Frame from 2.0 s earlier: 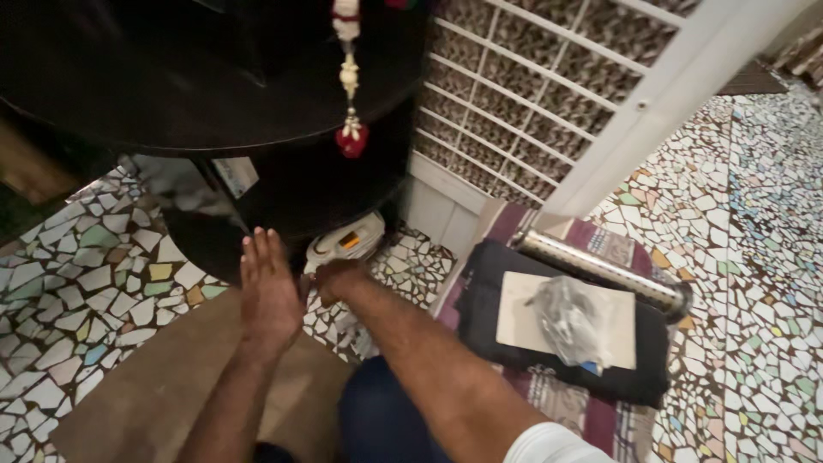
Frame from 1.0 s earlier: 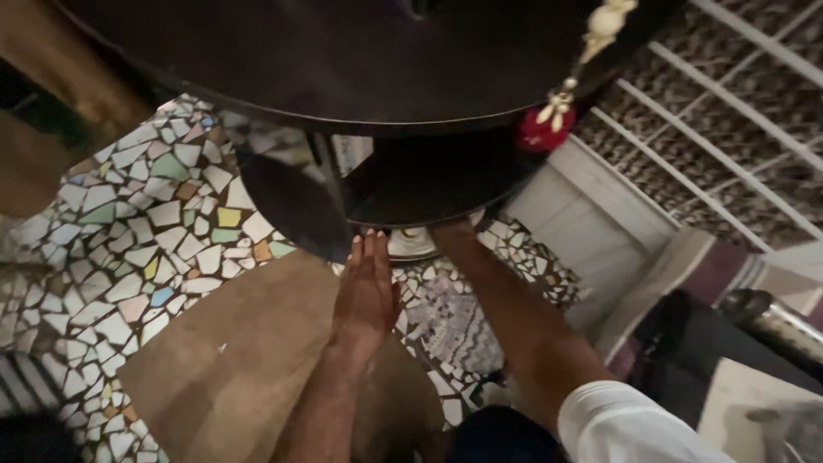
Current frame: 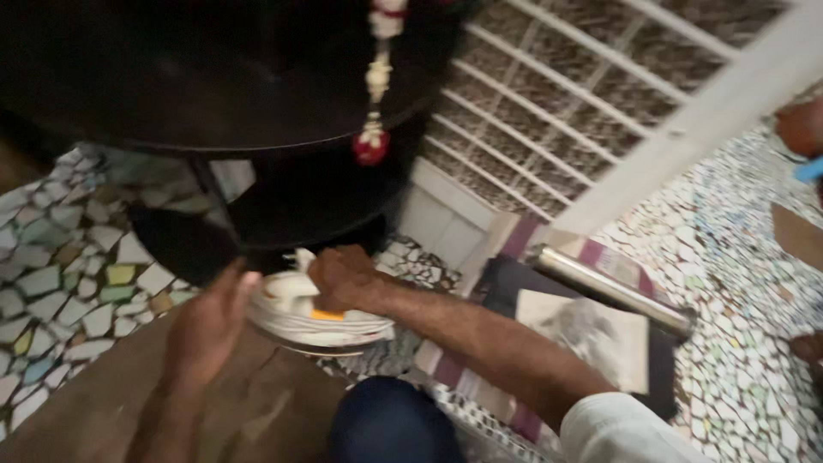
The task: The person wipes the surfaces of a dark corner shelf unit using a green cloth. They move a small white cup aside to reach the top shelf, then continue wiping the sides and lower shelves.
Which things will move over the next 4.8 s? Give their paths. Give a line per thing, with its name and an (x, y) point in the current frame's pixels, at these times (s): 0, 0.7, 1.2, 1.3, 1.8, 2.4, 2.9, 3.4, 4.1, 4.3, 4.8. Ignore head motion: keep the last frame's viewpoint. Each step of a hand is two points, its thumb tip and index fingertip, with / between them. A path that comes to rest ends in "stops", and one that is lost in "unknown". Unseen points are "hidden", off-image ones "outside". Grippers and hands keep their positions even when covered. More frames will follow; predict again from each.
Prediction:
white and orange clothes iron: (319, 309) (660, 287) (623, 311) (597, 311) (583, 279) stops
crumpled clear plastic bag: (585, 334) (585, 334) (594, 391) (587, 393) (590, 384) stops
grey patterned rag: (392, 350) (392, 350) (392, 350) (392, 350) (392, 350) (392, 350) (392, 350) (392, 350) (368, 331) hidden hidden
left hand: (248, 276)/(241, 259) (637, 385)/(579, 289) (596, 448)/(614, 367) (589, 441)/(610, 368) (597, 432)/(602, 334) (352, 292)/(330, 240) (285, 277)/(265, 236) (270, 295)/(256, 251) (143, 340)/(143, 309) outside outside
right hand: (314, 303)/(325, 291) (710, 287)/(733, 264) (680, 327)/(706, 309) (654, 320)/(683, 301) (621, 324)/(664, 260) (352, 300)/(344, 235) (330, 301)/(329, 280) (344, 361)/(356, 350) (361, 320)/(371, 309) (361, 332)/(367, 315) outside

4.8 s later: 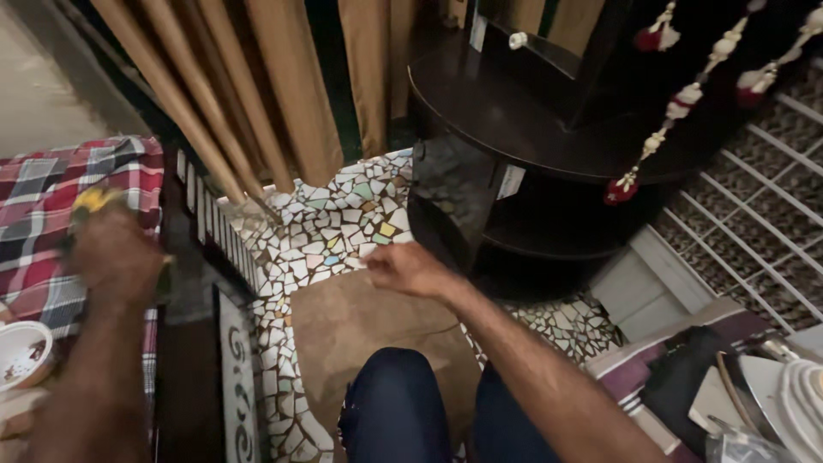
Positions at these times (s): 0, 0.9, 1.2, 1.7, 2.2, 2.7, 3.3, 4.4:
green cloth with yellow print: (103, 219) (601, 143) (591, 168) (408, 217) (300, 296) (459, 161) (620, 71) (627, 17)
small white cup: (19, 355) (19, 355) (19, 355) (19, 355) (62, 336) (283, 234) (513, 129) (514, 125)
left hand: (142, 239)/(128, 223) (538, 194)/(531, 150) (532, 182)/(525, 139) (171, 198)/(153, 175) (46, 337)/(39, 331) (397, 180)/(405, 167) (502, 119)/(490, 116) (522, 154)/(475, 103)
right hand: (368, 282)/(362, 261) (596, 138)/(618, 108) (567, 169)/(598, 152) (404, 207)/(377, 169) (286, 289)/(255, 260) (447, 194)/(436, 153) (613, 52)/(649, 29) outside

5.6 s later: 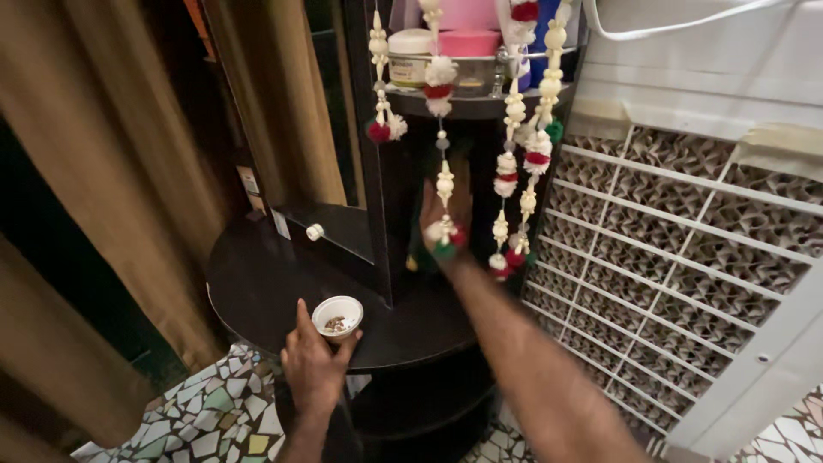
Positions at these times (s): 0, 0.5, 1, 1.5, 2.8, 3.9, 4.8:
green cloth with yellow print: (431, 212) (424, 219) (408, 271) (392, 269) (522, 142) (577, 174) (436, 178)
right hand: (428, 185)/(441, 163) (433, 159)/(449, 175) (393, 248)/(408, 228) (374, 278)/(367, 249) (508, 136)/(506, 85) (560, 125)/(558, 79) (422, 127)/(421, 110)

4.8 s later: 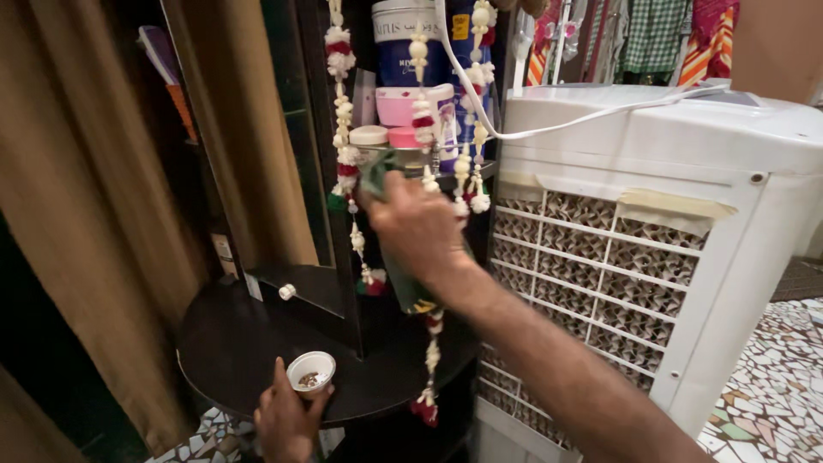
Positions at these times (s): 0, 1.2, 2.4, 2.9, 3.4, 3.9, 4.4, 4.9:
green cloth with yellow print: (396, 238) (414, 393) (346, 264) (342, 288) (354, 298) (385, 333) (448, 245) (451, 243)
left hand: (333, 388)/(275, 357) (333, 382)/(272, 354) (337, 380)/(290, 352) (337, 385)/(291, 359) stops
right hand: (383, 197)/(382, 184) (389, 385)/(384, 344) (349, 241)/(368, 213) (343, 255)/(361, 229) (364, 258)/(397, 234) (385, 307)/(399, 287) (443, 265)/(441, 245) (452, 270)/(439, 242)

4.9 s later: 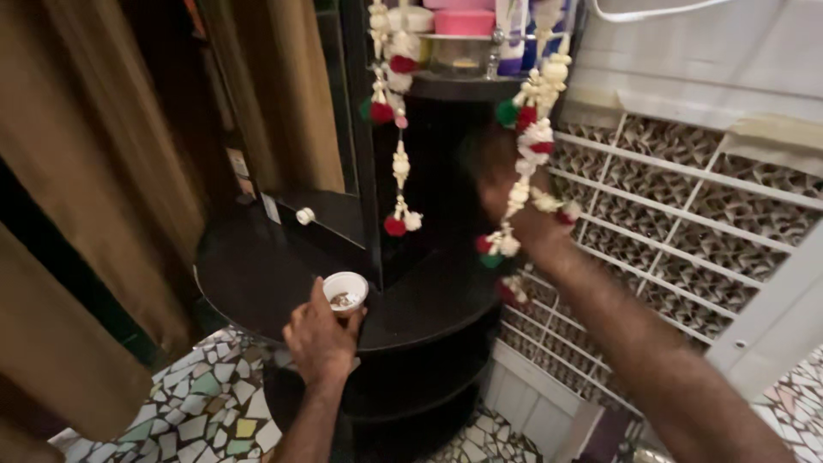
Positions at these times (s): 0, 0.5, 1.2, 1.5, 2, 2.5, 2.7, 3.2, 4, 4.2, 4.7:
green cloth with yellow print: (491, 167) (494, 227) (458, 269) (422, 298) (438, 291) (424, 301) (386, 235) (379, 229) (399, 219) (401, 271) (463, 373)
left hand: (362, 313)/(317, 283) (362, 312)/(316, 281) (361, 315)/(312, 283) (359, 312)/(312, 281) (356, 316)/(309, 284) (358, 315)/(315, 282) (360, 312)/(313, 280) (355, 310)/(305, 280) (352, 313)/(296, 285) (350, 312)/(295, 282) (361, 322)/(280, 295)
right hand: (490, 197)/(478, 165) (506, 206)/(508, 188) (452, 264)/(440, 237) (397, 315)/(393, 308) (433, 267)/(433, 268) (424, 250)/(425, 236) (414, 190)/(440, 158) (379, 215)/(377, 170) (412, 183)/(429, 139) (395, 252)/(416, 219) (452, 361)/(454, 295)

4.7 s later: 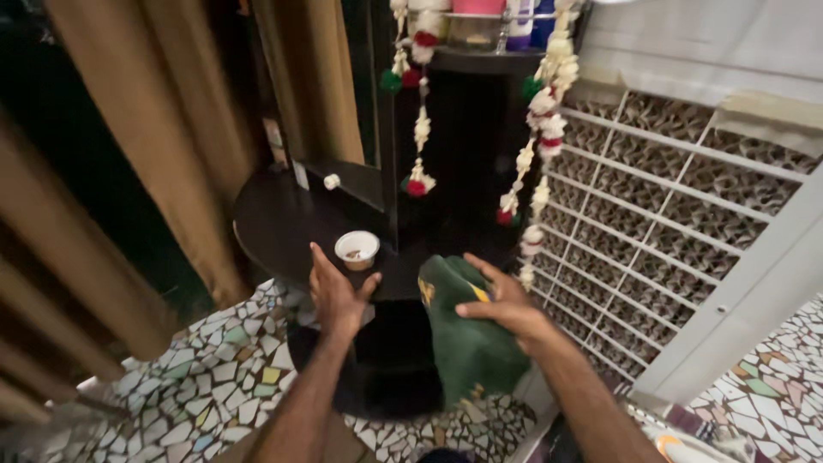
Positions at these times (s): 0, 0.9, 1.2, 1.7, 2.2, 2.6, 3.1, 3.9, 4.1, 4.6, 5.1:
green cloth with yellow print: (468, 328) (408, 367) (416, 374) (431, 365) (413, 345) (398, 325) (406, 344) (399, 251) (395, 260) (463, 204) (413, 202)
left hand: (379, 278)/(310, 247) (398, 330)/(391, 309) (404, 338)/(402, 310) (403, 346)/(385, 325) (401, 340)/(400, 322) (370, 318)/(377, 304) (389, 319)/(401, 321) (385, 276)/(325, 238) (373, 268)/(338, 240) (378, 274)/(341, 244) (377, 273)/(340, 247)
right hand: (459, 315)/(466, 260) (478, 313)/(490, 286) (413, 348)/(401, 322) (428, 363)/(408, 324) (419, 333)/(434, 297) (382, 339)/(419, 283) (392, 346)/(409, 286) (371, 247)/(367, 222) (362, 261)/(358, 244) (461, 170)/(483, 152) (422, 182)/(445, 153)

